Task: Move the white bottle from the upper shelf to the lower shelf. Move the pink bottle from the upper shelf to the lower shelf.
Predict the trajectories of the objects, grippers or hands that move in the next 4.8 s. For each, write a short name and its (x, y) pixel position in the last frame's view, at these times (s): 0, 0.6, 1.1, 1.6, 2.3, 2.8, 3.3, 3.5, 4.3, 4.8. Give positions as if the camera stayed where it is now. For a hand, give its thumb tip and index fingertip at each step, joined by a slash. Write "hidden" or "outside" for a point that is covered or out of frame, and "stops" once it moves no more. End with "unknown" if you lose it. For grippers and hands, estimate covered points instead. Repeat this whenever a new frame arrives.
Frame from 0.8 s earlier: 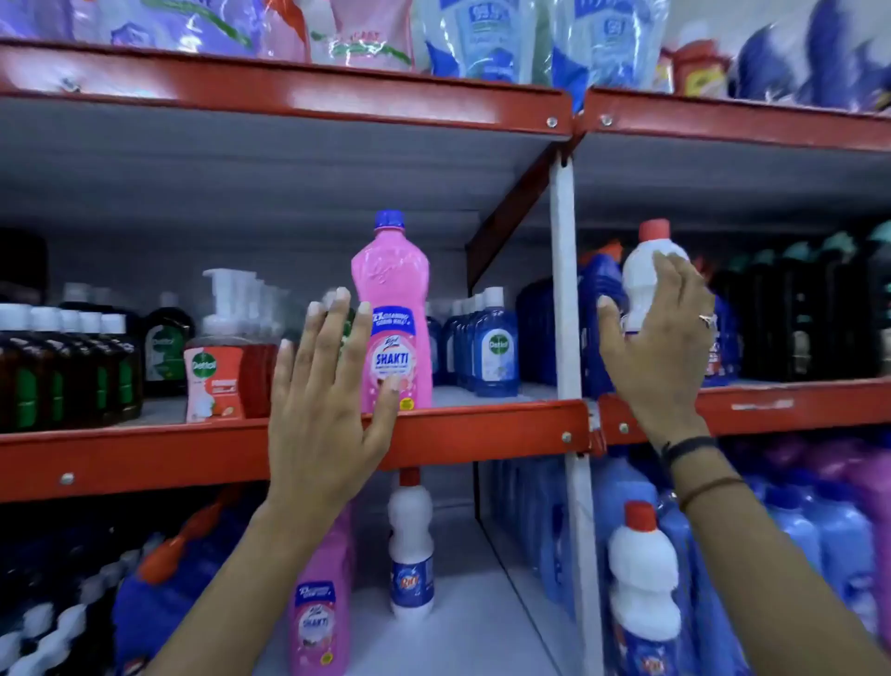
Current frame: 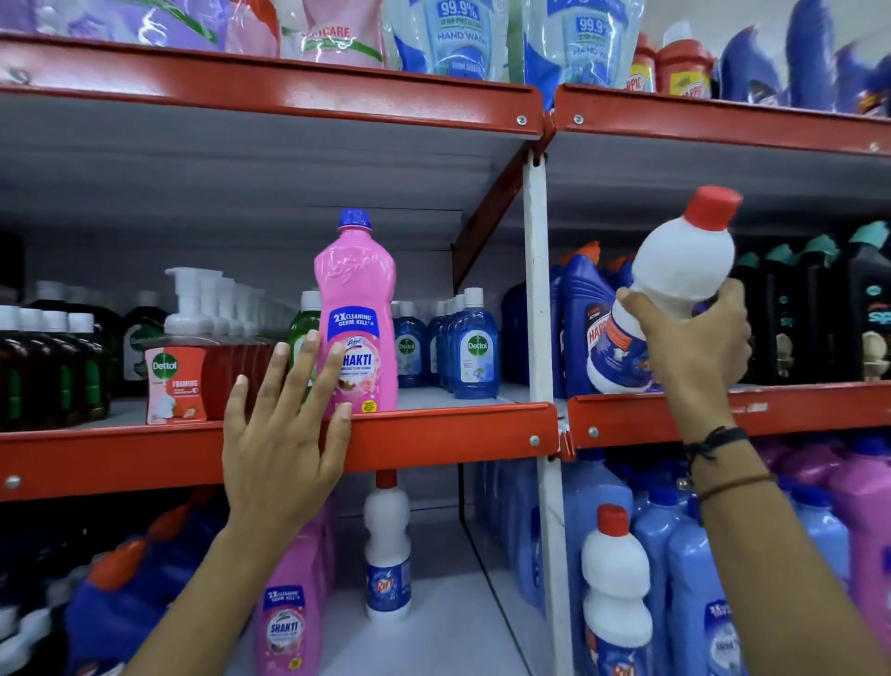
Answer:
white bottle with red cap: (663, 293) (500, 491) (393, 578) (385, 574) stops
white bottle with red cap: (617, 602) (617, 602) (617, 602) (617, 602) (617, 602) (620, 604) (483, 620) (411, 633) (376, 631) (376, 631)
left hand: (342, 406)/(329, 349) (323, 423)/(325, 371) (318, 420)/(325, 370) (317, 420)/(325, 368) (319, 423)/(326, 370) (319, 421)/(326, 368) (315, 421)/(320, 368) (315, 423)/(322, 371) (251, 412)/(241, 351) (213, 429)/(199, 367)
right hand: (627, 286)/(692, 284) (446, 505)/(514, 470) (358, 577)/(409, 560) (350, 571)/(404, 562) (541, 562)/(588, 555) (591, 596)/(649, 571) (454, 613)/(519, 569) (384, 629)/(445, 577) (359, 552)/(442, 500) (304, 356)/(397, 322)

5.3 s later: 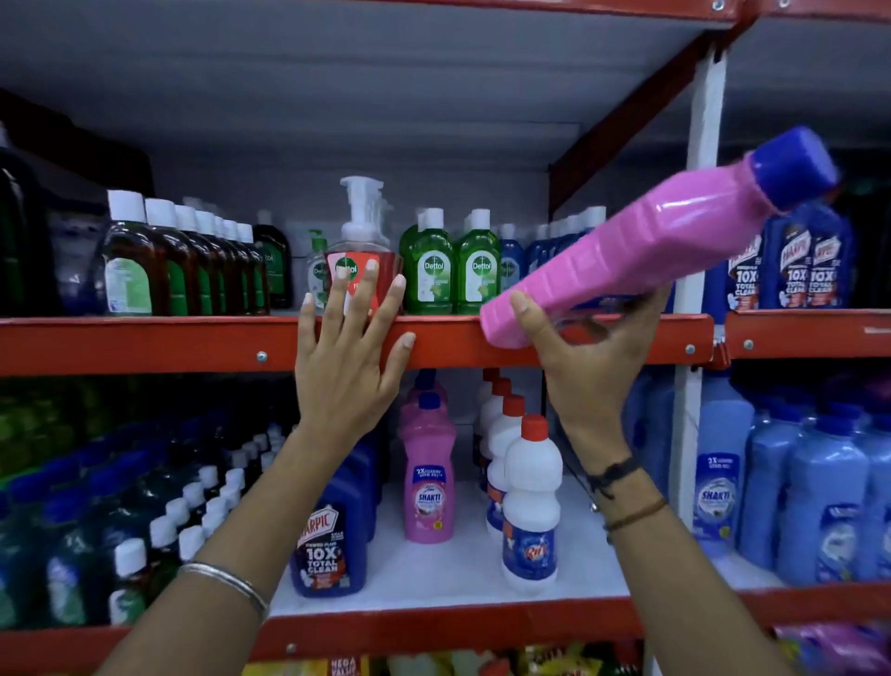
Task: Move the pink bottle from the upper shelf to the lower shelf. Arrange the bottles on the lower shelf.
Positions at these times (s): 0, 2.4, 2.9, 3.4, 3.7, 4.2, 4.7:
pink Shakti bottle with blue cap: (651, 244) (432, 498) stops
left hand: (405, 332)/(391, 276) (485, 511)/(504, 495) (477, 503)/(500, 492) (481, 506)/(500, 490) (475, 513)/(506, 498) (391, 523)/(409, 483) (392, 521)/(415, 489)

